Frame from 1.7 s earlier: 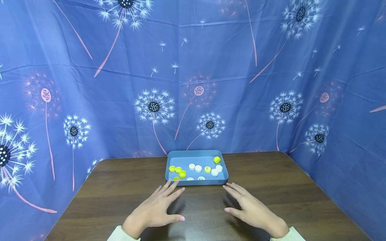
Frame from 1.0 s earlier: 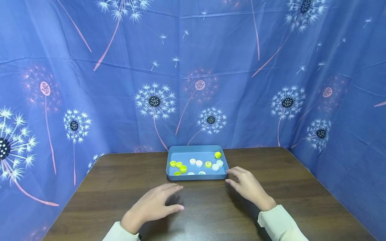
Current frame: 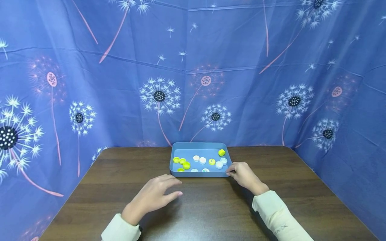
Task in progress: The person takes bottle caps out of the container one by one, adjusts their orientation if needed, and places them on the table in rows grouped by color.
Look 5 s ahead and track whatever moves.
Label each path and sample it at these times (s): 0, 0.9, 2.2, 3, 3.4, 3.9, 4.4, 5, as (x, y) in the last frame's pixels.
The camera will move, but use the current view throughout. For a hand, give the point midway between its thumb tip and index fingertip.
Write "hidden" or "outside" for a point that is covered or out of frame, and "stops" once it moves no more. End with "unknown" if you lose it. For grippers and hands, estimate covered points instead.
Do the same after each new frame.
bright yellow bottle cap: (186, 165) (186, 165) (186, 165) (186, 165) (201, 169) (200, 169) (199, 166) (196, 164)
left hand: (185, 191) (184, 191) (192, 168) (198, 170) (198, 172) (198, 173) (198, 169) (197, 166)
right hand: (231, 175) (239, 180) stops

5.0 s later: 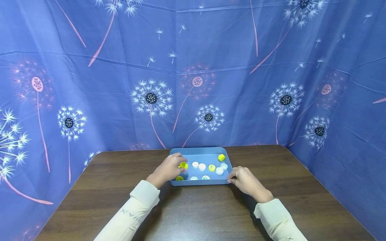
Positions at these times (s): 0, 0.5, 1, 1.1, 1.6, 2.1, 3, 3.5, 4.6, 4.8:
bright yellow bottle cap: (182, 165) (179, 166) (178, 174) (177, 176) (174, 190) (172, 193) stops
left hand: (190, 167) (188, 168) (181, 178) (180, 180) (177, 195) (176, 198) (173, 199) (174, 199) (186, 162) (188, 160)

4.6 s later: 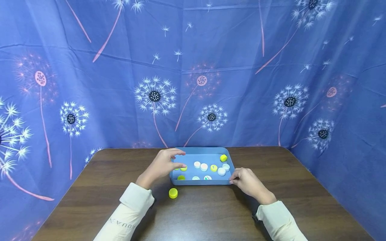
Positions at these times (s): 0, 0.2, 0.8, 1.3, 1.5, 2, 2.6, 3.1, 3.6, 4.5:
yellow printed bottle cap: (183, 169) (183, 169) (183, 169) (183, 169) (185, 167) (185, 168) (185, 168) (184, 164) (188, 159) (194, 166)
left hand: (189, 161) (191, 159) (194, 164) (192, 169) (191, 170) (189, 170) (189, 170) (189, 165) (193, 160) (200, 171)

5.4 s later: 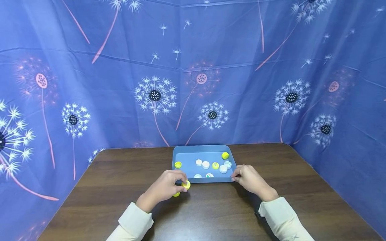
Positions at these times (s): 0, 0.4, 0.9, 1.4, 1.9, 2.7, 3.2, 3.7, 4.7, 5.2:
yellow printed bottle cap: (186, 184) (186, 189) (185, 192) stops
left hand: (190, 191) (189, 195) (188, 197) (186, 197) (186, 196) (190, 184) (192, 156) (189, 154) (183, 167) (182, 168)

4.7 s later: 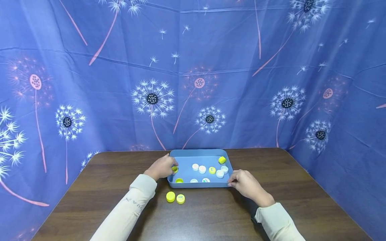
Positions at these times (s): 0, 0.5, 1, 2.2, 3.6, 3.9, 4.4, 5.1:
yellow printed bottle cap: (174, 169) (175, 169) (174, 169) (174, 153) (162, 189) (160, 193) (160, 197) (160, 197)
left hand: (179, 171) (178, 172) (179, 172) (180, 155) (164, 194) (162, 198) (161, 202) (161, 202)

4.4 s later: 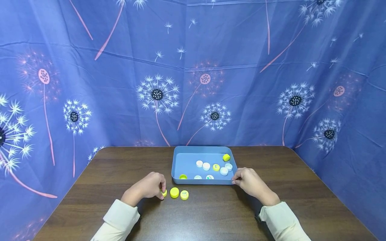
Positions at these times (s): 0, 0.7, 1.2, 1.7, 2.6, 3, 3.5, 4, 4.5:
left hand: (165, 198) (165, 198) (165, 197) (175, 180) (222, 156) (227, 159) (225, 168) (222, 171) (222, 167)

